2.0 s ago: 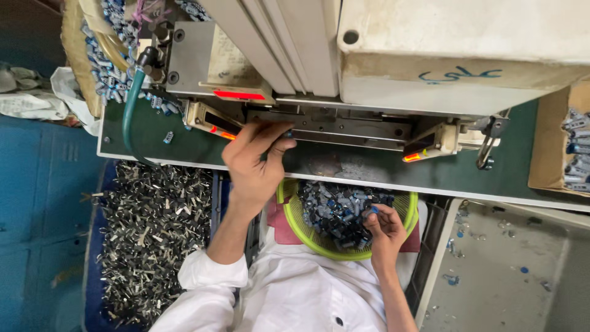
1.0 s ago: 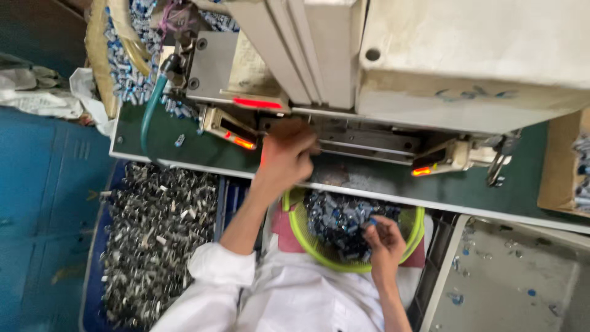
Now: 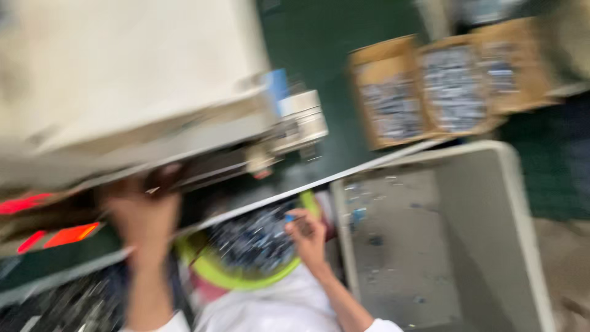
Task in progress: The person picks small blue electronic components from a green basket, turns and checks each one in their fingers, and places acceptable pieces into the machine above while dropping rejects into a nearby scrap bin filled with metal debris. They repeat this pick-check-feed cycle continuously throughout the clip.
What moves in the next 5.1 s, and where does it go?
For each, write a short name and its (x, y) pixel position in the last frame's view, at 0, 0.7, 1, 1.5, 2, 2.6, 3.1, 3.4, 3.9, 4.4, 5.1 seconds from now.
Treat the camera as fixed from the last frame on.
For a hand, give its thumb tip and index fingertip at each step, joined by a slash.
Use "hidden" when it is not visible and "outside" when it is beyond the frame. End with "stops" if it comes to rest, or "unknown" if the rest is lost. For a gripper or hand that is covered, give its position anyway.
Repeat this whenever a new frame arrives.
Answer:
left hand: (172, 177)/(167, 169) (169, 170)/(162, 160) (204, 166)/(194, 163) (152, 250)/(131, 241) outside (183, 68)/(183, 32) (124, 20)/outside (1, 35)/outside (116, 76)/(96, 30) (123, 14)/outside outside

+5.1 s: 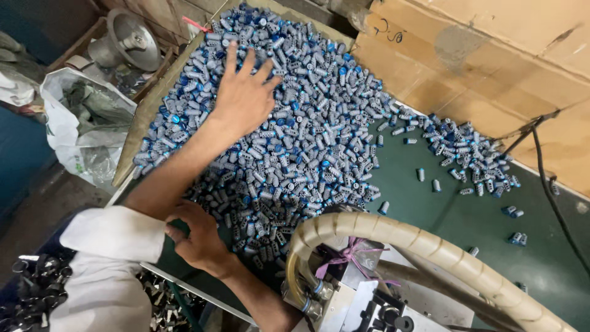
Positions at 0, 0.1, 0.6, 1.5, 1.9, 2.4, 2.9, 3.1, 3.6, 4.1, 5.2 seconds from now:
heap of blue-grey components: (272, 124) (270, 128) (269, 108) (276, 127) (270, 123) (259, 121) (261, 130) (252, 121) (250, 116) (262, 124) (259, 125)
left hand: (278, 96)/(281, 73) (308, 112)/(292, 98) (403, 195)/(410, 174) (243, 86)/(251, 77) (258, 113)/(267, 108) (307, 155)/(320, 156) (305, 132)/(322, 104) (381, 209)/(385, 166) (396, 133)/(400, 106) (293, 81)/(279, 55) (261, 115)/(256, 108)
right hand: (162, 225)/(159, 203) (158, 223)/(156, 199) (155, 225)/(156, 202) (160, 219)/(160, 210) (161, 220)/(159, 211) (150, 229)/(153, 201) (139, 222)/(145, 192) (139, 231)/(144, 203) (160, 220)/(161, 202) (152, 217)/(155, 210) (148, 219)/(151, 211)

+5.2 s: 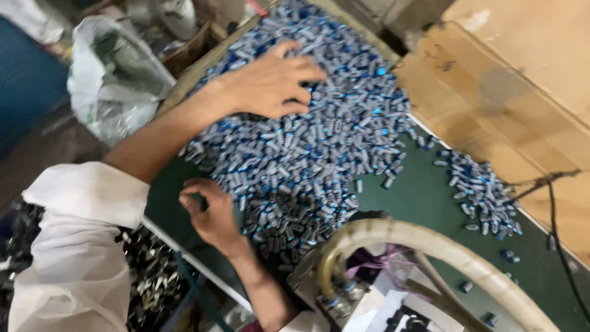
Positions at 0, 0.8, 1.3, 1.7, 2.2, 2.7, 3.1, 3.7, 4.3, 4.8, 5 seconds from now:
heap of blue-grey components: (300, 124) (284, 130) hidden hidden hidden hidden hidden hidden hidden hidden hidden
left hand: (306, 115)/(302, 108) (130, 258)/(143, 261) outside outside outside outside outside outside outside outside outside
right hand: (174, 190)/(179, 183) (210, 229)/(214, 223) outside outside outside outside outside outside outside outside outside

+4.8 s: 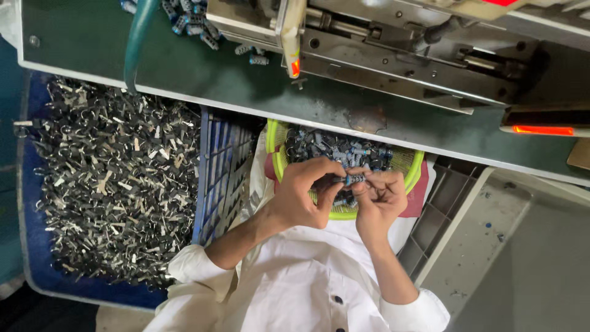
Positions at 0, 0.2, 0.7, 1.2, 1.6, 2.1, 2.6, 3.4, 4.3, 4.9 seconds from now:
small blue-capped grey cylinder: hidden hidden hidden hidden hidden (365, 191) (380, 189) (425, 43) hidden hidden
small blue-capped grey cylinder: hidden hidden hidden hidden hidden hidden hidden hidden (350, 190) (442, 109)
black-headed key: hidden hidden hidden hidden hidden (344, 190) (339, 205) hidden hidden hidden
left hand: (337, 187)/(336, 178) (325, 192)/(335, 185) (293, 188)/(294, 173) (368, 184)/(351, 180) (350, 180)/(351, 176) (364, 191)/(360, 185) (344, 205)/(346, 198) (305, 177)/(311, 191) (329, 188)/(332, 186) (276, 186)/(286, 181)
right hand: (357, 183)/(372, 180) (350, 183)/(366, 182) (441, 90)/(457, 95) unknown

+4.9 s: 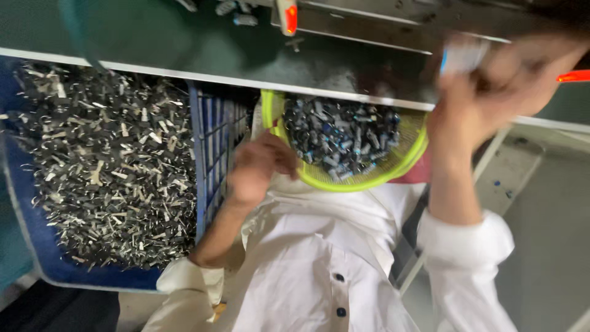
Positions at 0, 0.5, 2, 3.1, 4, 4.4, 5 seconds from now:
small blue-capped grey cylinder: hidden hidden hidden hidden hidden (355, 172) (389, 146)
black-headed key: hidden hidden hidden hidden hidden (337, 170) (300, 188)
left hand: (276, 161)/(286, 155) (363, 166)/(351, 161) (316, 152)/(316, 160) (316, 195)/(316, 182) (340, 156)/(334, 151) (347, 175)/(346, 168) (322, 186)/(321, 180)
right hand: (461, 55)/(500, 43) (465, 15)/(469, 16) outside (361, 148)/(375, 145) (453, 27)/(448, 28) (357, 166)/(365, 164) (377, 157)/(388, 143)

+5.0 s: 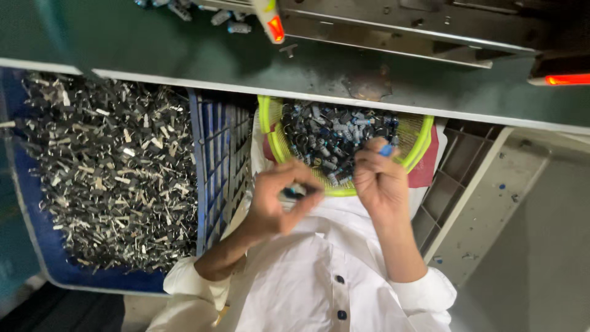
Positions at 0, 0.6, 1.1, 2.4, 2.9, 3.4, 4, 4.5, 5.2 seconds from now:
small blue-capped grey cylinder: hidden hidden hidden hidden (336, 155) (350, 161) (390, 123) outside hidden
black-headed key: hidden hidden hidden hidden hidden (325, 163) (293, 153) hidden hidden
left hand: (318, 189)/(317, 183) (273, 172)/(301, 180) (315, 170)/(313, 163) (328, 120)/(330, 114) (319, 169)/(325, 162) (337, 167)/(334, 159) (302, 147)/(303, 138) (272, 163)/(293, 171) (321, 162)/(319, 152)
right hand: (374, 160)/(385, 146) outside (332, 153)/(333, 147) outside (335, 157)/(331, 147) (349, 162)/(367, 153) (380, 124)/(409, 118) outside (338, 158)/(344, 152)

